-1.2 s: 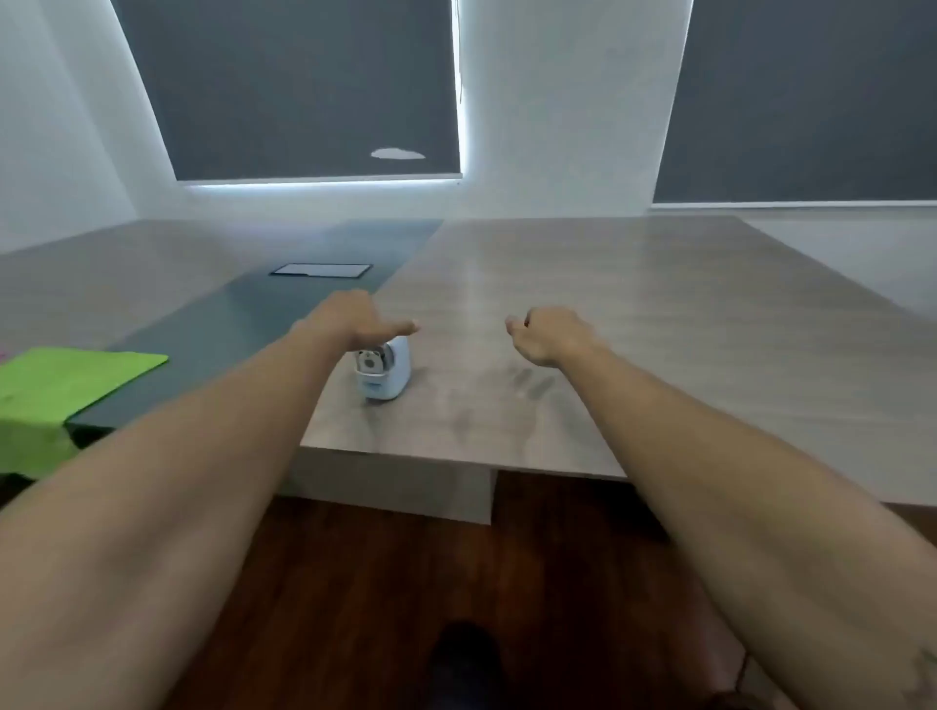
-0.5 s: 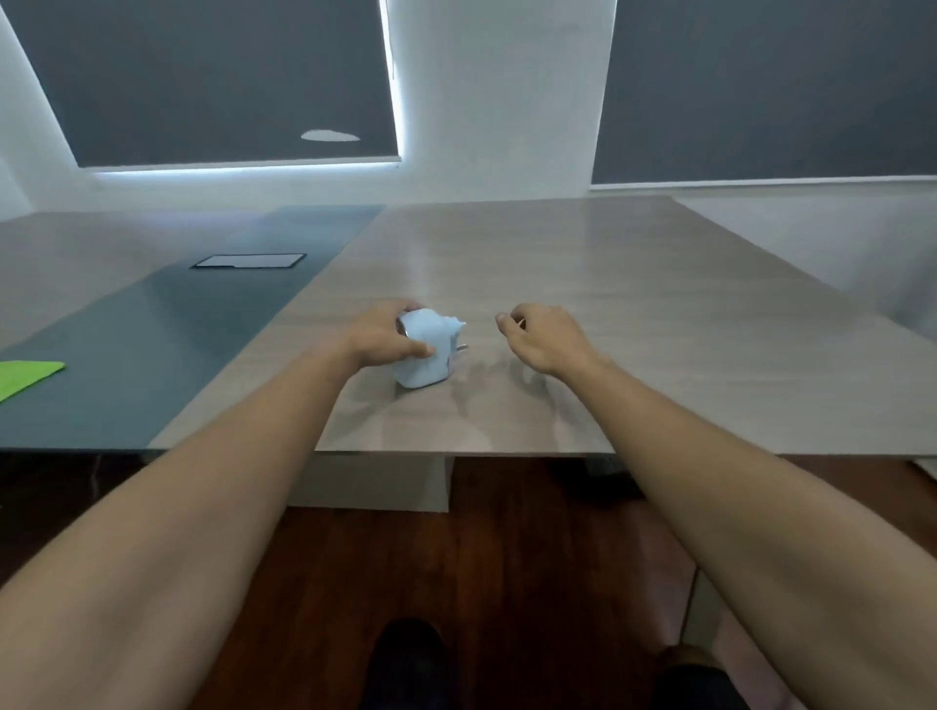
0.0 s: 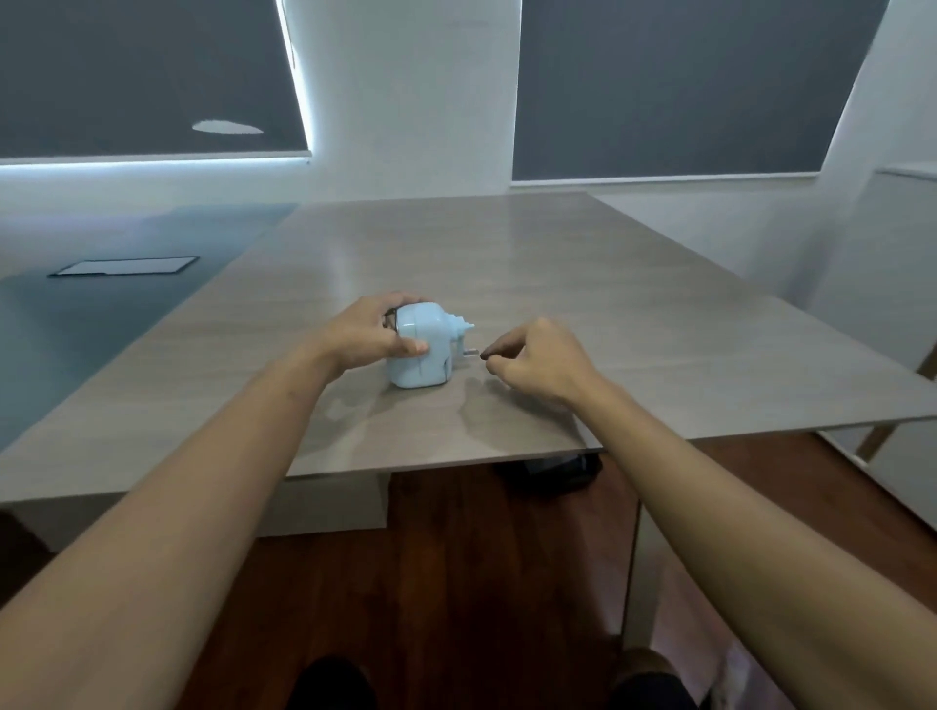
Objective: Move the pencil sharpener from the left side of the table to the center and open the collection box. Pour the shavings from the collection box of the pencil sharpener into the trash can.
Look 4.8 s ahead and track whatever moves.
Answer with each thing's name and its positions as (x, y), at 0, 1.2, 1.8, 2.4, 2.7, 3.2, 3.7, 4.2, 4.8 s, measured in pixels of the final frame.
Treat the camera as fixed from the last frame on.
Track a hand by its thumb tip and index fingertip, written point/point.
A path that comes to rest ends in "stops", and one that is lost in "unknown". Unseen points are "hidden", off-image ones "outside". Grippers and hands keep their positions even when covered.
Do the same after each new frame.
translucent blue shavings collection box: (457, 356) (448, 366) (478, 365) (642, 382) (865, 438) outside outside outside outside
left hand: (427, 350)/(432, 311) (420, 356)/(437, 311) (418, 357)/(433, 307) (559, 311)/(543, 292) (784, 372)/(760, 353) (907, 593)/(876, 567) (800, 681)/(769, 653) (726, 663)/(718, 640) (728, 663)/(721, 641)
right hand: (496, 360)/(484, 360) (442, 382)/(439, 339) (501, 380)/(496, 343) (671, 404)/(669, 359) (903, 470)/(908, 419) outside outside outside outside

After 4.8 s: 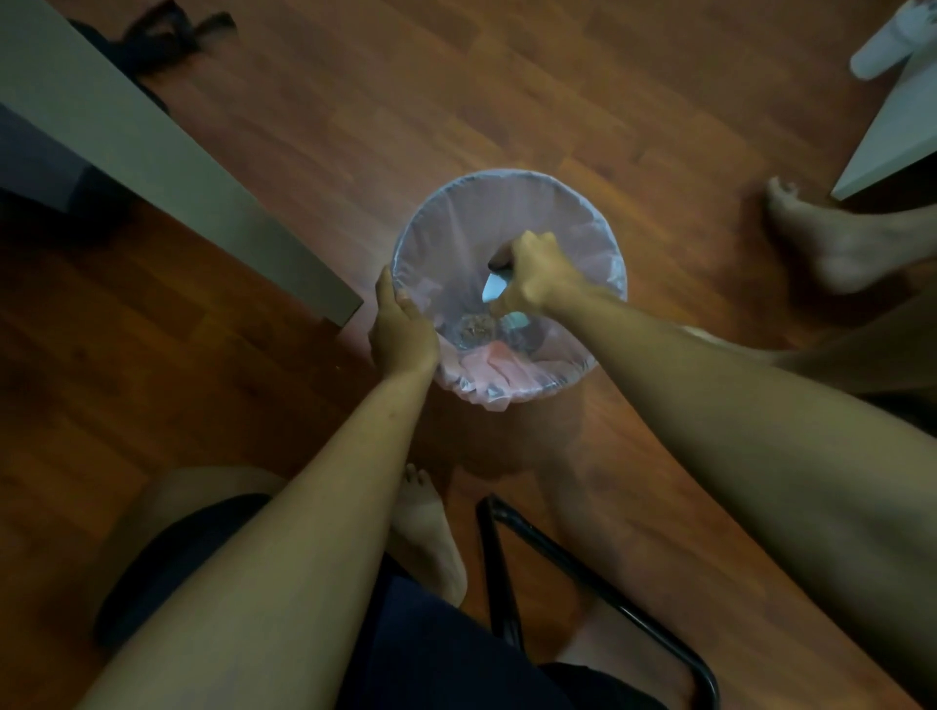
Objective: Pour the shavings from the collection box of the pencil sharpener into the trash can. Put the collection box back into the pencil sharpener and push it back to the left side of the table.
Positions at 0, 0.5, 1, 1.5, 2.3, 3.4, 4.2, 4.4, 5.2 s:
translucent blue shavings collection box: (496, 285) (484, 274) (483, 274) (512, 275) (328, 85) hidden hidden hidden hidden
left hand: (395, 291)/(383, 264) (396, 292)/(385, 266) (397, 290)/(383, 266) (415, 269)/(388, 272) unknown
right hand: (488, 318)/(497, 270) (473, 297)/(488, 255) (473, 299)/(494, 265) (489, 298)/(515, 254) (421, 145)/outside unknown

